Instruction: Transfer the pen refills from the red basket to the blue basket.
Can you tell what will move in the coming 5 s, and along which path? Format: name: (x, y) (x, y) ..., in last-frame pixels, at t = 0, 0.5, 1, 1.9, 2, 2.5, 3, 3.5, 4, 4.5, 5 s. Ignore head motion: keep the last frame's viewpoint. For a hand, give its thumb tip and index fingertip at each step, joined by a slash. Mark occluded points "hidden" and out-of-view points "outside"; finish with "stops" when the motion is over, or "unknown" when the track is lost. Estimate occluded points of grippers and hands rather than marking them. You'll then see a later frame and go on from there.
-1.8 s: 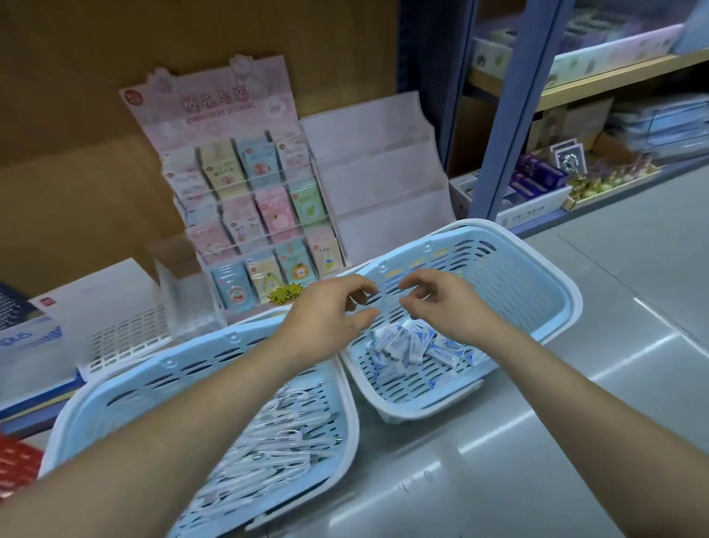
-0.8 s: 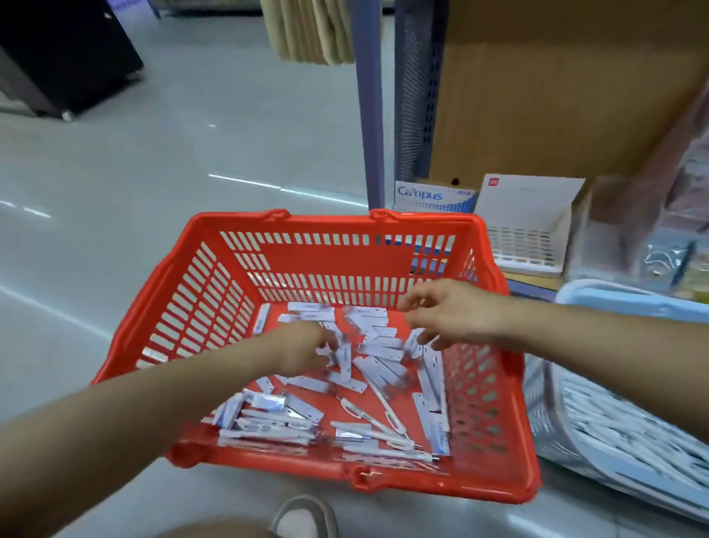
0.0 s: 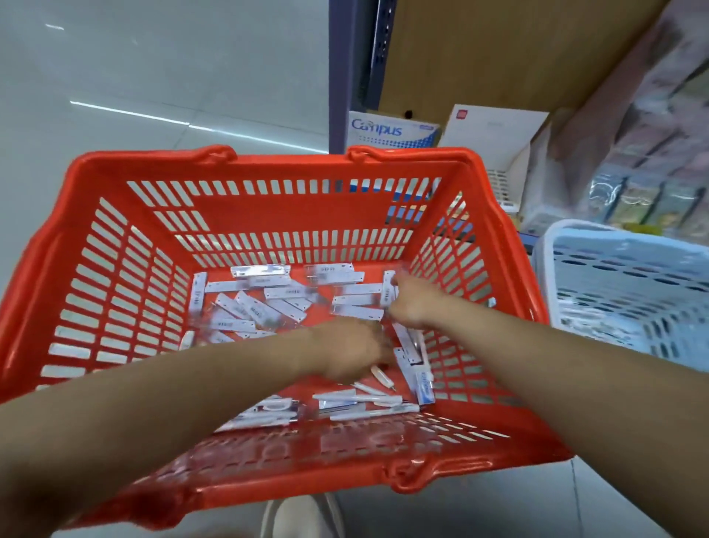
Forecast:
blue and white eraser: hidden hidden hidden hidden hidden hidden (328, 290) (410, 226) outside outside outside
pair of blue and white erasers: hidden hidden hidden hidden hidden hidden (264, 309) (340, 213) (705, 192) outside hidden
left hand: (371, 366)/(390, 365) (406, 392)/(418, 379) (359, 347)/(352, 325) (255, 384)/(269, 369) (255, 384)/(273, 358) (284, 350)/(286, 330) (277, 296)/(288, 284) (368, 203)/(367, 201) outside outside outside
right hand: (390, 309)/(392, 295) (419, 297)/(402, 281) (356, 334)/(355, 347) (336, 370)/(316, 328) (332, 359)/(308, 317) (325, 359)/(319, 331) (325, 308)/(325, 296) (408, 234)/(381, 202) outside outside outside

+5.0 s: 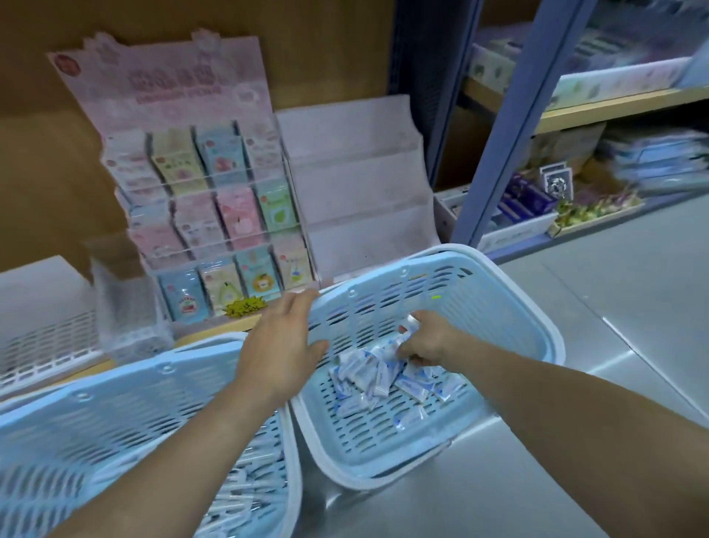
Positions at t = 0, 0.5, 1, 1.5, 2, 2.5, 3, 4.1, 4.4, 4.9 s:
left hand: (329, 335)/(315, 283) (331, 320)/(320, 282) outside outside outside outside outside outside outside outside
right hand: (396, 361)/(400, 338) (380, 321)/(385, 303) (37, 470)/(25, 431) outside outside outside outside outside outside outside

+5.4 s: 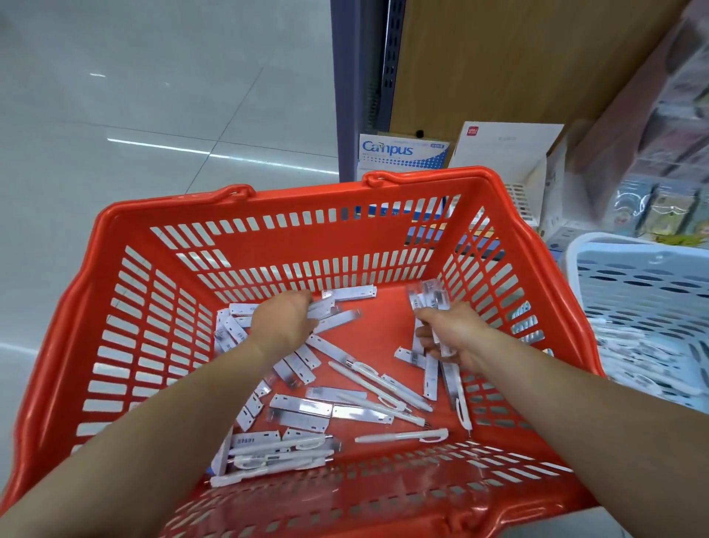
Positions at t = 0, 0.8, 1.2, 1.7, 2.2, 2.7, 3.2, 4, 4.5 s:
bunch of flat refill cases: (432, 313) (399, 344) (390, 371) stops
few white pens: (377, 385) (347, 384) (347, 380) (379, 409) (339, 322) (355, 300) (678, 168) (643, 336) outside
white pen: hidden hidden hidden hidden (366, 320) (388, 297) (666, 159) (695, 342) hidden
left hand: (317, 315)/(310, 299) (332, 361)/(356, 347) (329, 352)/(345, 343) (365, 422)/(372, 398) (350, 345)/(345, 353) (382, 280)/(400, 307) (672, 219)/(647, 227) (598, 348)/(589, 332) (576, 270)/(603, 275)
right hand: (415, 310)/(420, 313) (378, 347)/(398, 350) (437, 341)/(431, 329) (407, 364)/(401, 317) (370, 314)/(369, 323) (382, 255)/(371, 275) (642, 129)/(614, 153) outside outside/(683, 272)

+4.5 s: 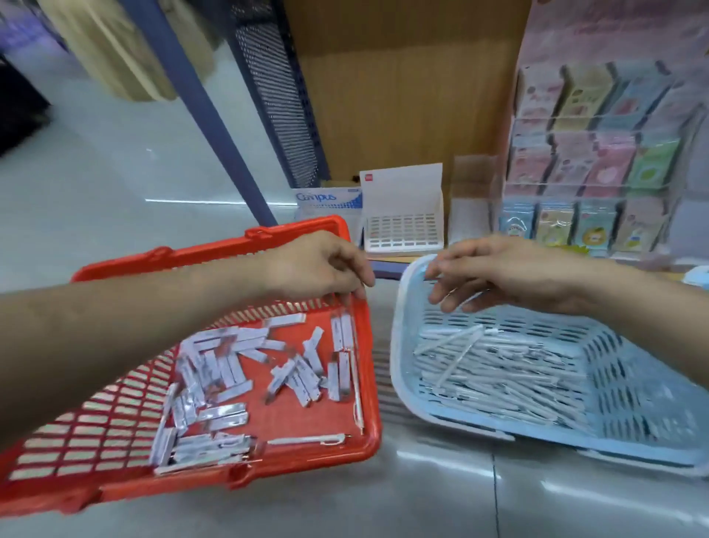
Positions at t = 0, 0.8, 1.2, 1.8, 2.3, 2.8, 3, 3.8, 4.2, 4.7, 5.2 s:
white pen: hidden hidden hidden (219, 361) (240, 361) (246, 369) (247, 379) (233, 357) (178, 330) (275, 245) (415, 217)
blue and white Campus eraser: hidden hidden hidden hidden (217, 349) (237, 379) (240, 387) (224, 369) (161, 342) (256, 258) (408, 319)
bunch of white pens: (208, 449) (208, 449) (208, 449) (208, 449) (208, 449) (208, 449) (210, 462) (198, 362) (147, 307) (252, 206) (452, 245)
left hand: (347, 287)/(363, 289) (141, 408)/(163, 401) (134, 417)/(168, 396) (197, 403)/(180, 407) (232, 355)/(221, 348) (190, 462)/(202, 442) (184, 480)/(217, 437) (195, 362)/(208, 360) (159, 304)/(167, 325) (259, 215)/(275, 234) (440, 289)/(432, 294)
right hand: (431, 266)/(423, 281) (175, 415)/(188, 389) (196, 414)/(196, 383) (228, 376)/(232, 384) (226, 362)/(218, 367) (225, 385)/(228, 384) (222, 373)/(230, 389) (217, 357)/(211, 364) (159, 332)/(142, 333) (254, 243)/(238, 246) (389, 237)/(401, 256)

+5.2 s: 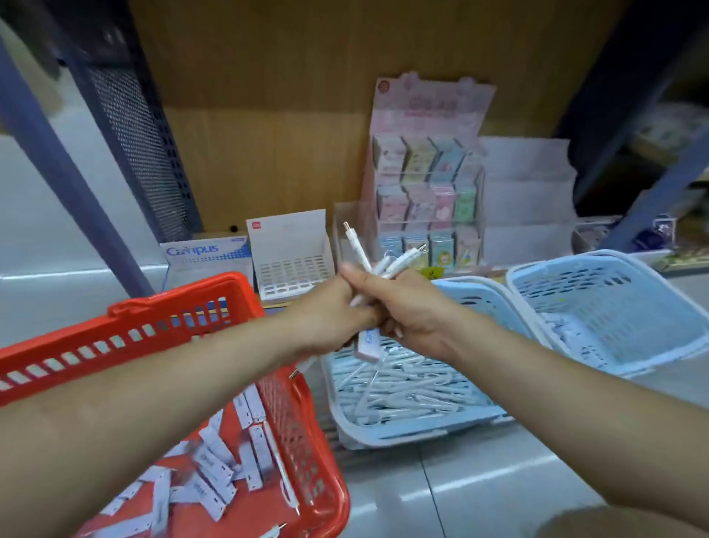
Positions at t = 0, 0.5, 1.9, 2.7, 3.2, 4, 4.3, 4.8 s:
white pen: (359, 251) (479, 310) (435, 333) hidden hidden hidden hidden hidden
blue and white Campus eraser: (369, 344) (440, 361) hidden (492, 300) hidden hidden hidden hidden
bunch of white pens: (388, 272) (461, 316) (400, 357) hidden hidden hidden hidden hidden
white pen: outside outside outside outside outside outside outside (245, 500)
left hand: (384, 312)/(383, 317) (455, 349)/(444, 314) (396, 368)/(383, 372) (455, 310)/(470, 304) (567, 321)/(545, 291) (239, 333)/(264, 336) (128, 490)/(141, 489) (202, 529)/(208, 512)
right hand: (340, 271)/(349, 287) (460, 289)/(463, 303) (434, 343)/(434, 346) (490, 307)/(485, 303) (572, 310)/(563, 297) (337, 344)/(319, 347) (198, 477)/(190, 443) (240, 456)/(262, 420)

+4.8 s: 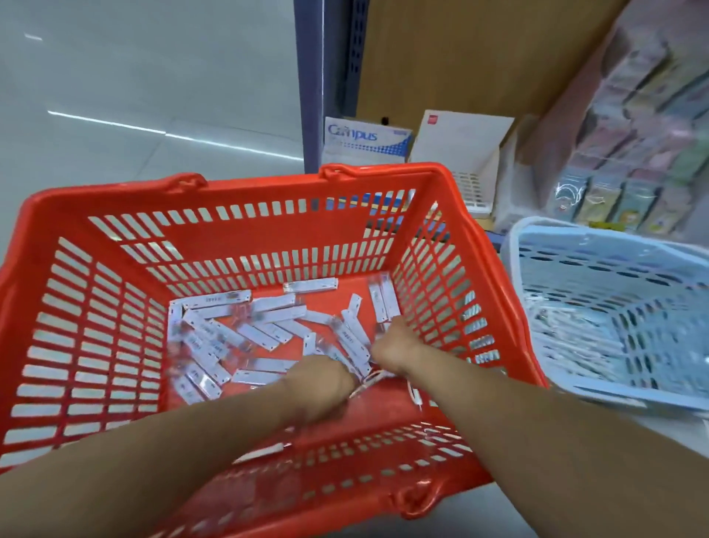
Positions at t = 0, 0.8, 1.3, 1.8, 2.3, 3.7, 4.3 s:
white pen: (369, 383) (300, 345) (306, 347) (297, 338) (289, 347) (372, 266) (655, 298)
white pen: (414, 392) (386, 379) (304, 335) (297, 339) (290, 343) (395, 235) (686, 263)
white pen: (260, 453) (260, 453) (260, 453) (260, 453) (237, 424) (384, 252) (649, 275)
left hand: (336, 392)/(339, 380) (271, 348)/(284, 337) (279, 325)/(285, 314) (251, 444)/(259, 450) (277, 396)/(273, 395) (320, 198)/(354, 216) (652, 268)/(655, 253)
right hand: (375, 346)/(393, 322) (374, 350)/(384, 323) (298, 334)/(297, 345) (295, 338)/(306, 358) (317, 370)/(299, 353) (402, 279)/(381, 262) (663, 303)/(665, 309)

